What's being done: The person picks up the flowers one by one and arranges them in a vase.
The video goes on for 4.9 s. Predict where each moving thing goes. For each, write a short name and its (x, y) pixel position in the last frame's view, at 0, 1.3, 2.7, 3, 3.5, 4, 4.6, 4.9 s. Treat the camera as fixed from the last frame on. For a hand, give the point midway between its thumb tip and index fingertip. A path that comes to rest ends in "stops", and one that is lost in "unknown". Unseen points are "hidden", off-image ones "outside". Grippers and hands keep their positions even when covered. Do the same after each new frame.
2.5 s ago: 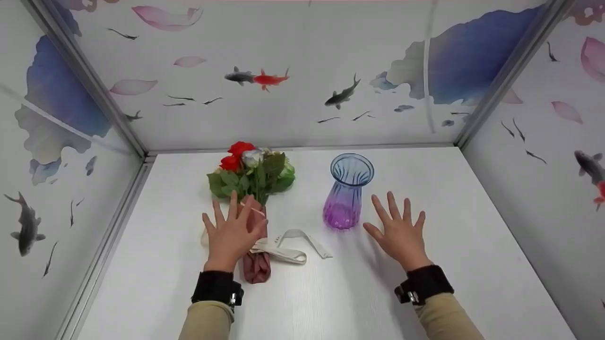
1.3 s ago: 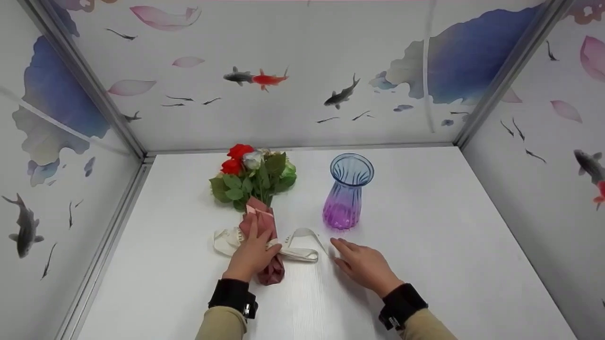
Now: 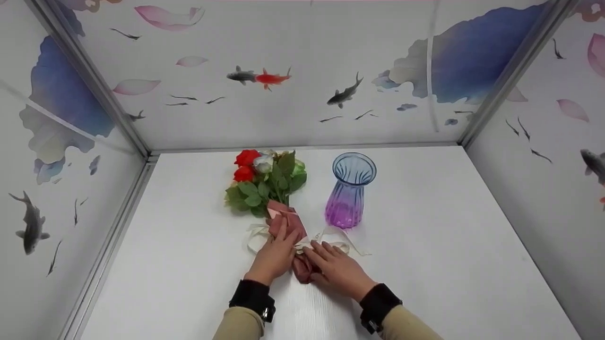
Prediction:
left hand: (302, 239) (265, 236) (269, 219) (269, 219) (267, 222) (264, 225) (258, 229) (255, 232)
right hand: (313, 262) (319, 256) (338, 240) (341, 245) (346, 242) (354, 241) (359, 246) (364, 246)

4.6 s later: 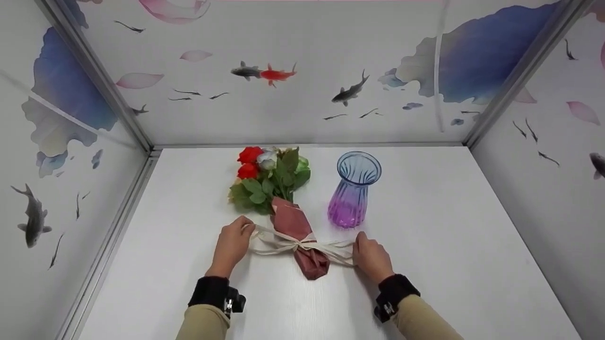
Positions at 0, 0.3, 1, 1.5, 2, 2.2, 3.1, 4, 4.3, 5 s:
left hand: (260, 226) (257, 230) (241, 232) (225, 233) (209, 235) (199, 236) (166, 249) (178, 245) (205, 234) (273, 241)
right hand: (361, 246) (366, 246) (372, 242) (376, 240) (379, 240) (380, 241) (382, 243) (379, 242) (367, 238) (338, 245)

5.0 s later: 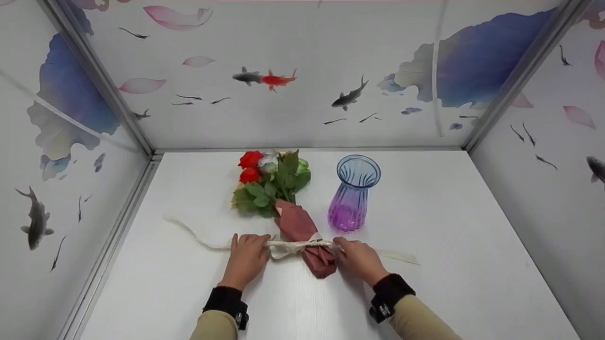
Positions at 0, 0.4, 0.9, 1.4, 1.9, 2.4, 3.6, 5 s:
left hand: (274, 244) (269, 243) (241, 236) (232, 235) (228, 239) (242, 237) (303, 243) (305, 242)
right hand: (339, 248) (344, 250) (362, 243) (379, 234) (399, 223) (387, 222) (314, 244) (332, 236)

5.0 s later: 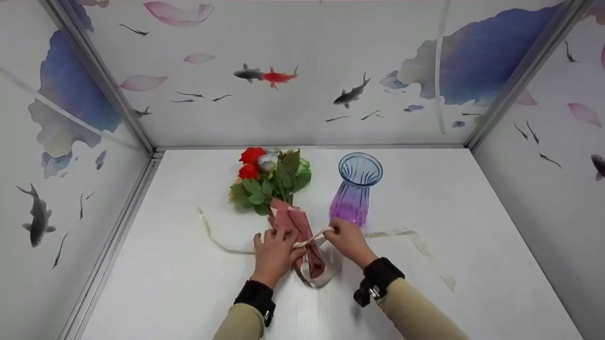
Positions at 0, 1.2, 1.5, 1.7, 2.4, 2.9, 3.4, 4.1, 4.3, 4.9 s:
cream ribbon: (311, 241) (320, 225) (322, 225) (324, 224) (333, 237) (330, 239) (326, 243) (302, 276) (302, 282) (390, 248)
left hand: (306, 240) (306, 240) (306, 240) (306, 240) (306, 240) (307, 240) (304, 240) (278, 249) (272, 253) (282, 251)
right hand: (333, 234) (342, 191) (350, 176) (353, 164) (335, 162) (328, 186) (322, 229) (311, 258) stops

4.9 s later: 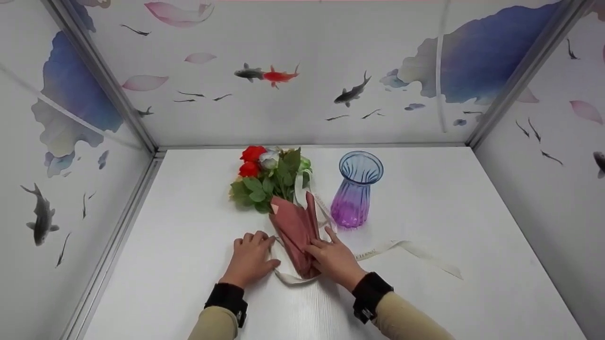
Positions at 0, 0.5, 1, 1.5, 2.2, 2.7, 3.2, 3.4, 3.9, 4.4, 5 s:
pink wrapping paper: (298, 234) (296, 231) (291, 232) (283, 239) (282, 239) (287, 235) (289, 234) (292, 235) (299, 232) stops
left hand: (282, 249) (281, 242) (271, 234) (255, 218) (251, 231) (260, 241) (263, 241) (264, 242) (267, 237) (272, 240) (271, 269)
right hand: (313, 254) (310, 240) (310, 239) (317, 249) (320, 249) (318, 246) (311, 229) (300, 235) (279, 262) stops

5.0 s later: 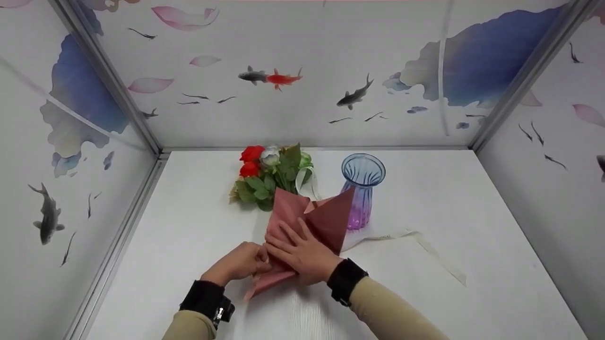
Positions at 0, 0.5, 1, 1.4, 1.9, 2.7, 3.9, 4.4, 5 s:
pink wrapping paper: (301, 236) (300, 235) (304, 234) (304, 234) (303, 233) (286, 225) (283, 234) stops
left hand: (273, 270) (269, 264) (263, 269) (264, 267) (260, 265) (239, 250) (229, 271) (227, 269) (223, 272)
right hand: (285, 261) (286, 264) (301, 261) (306, 252) (316, 250) (304, 246) (335, 272) (329, 282) (333, 287)

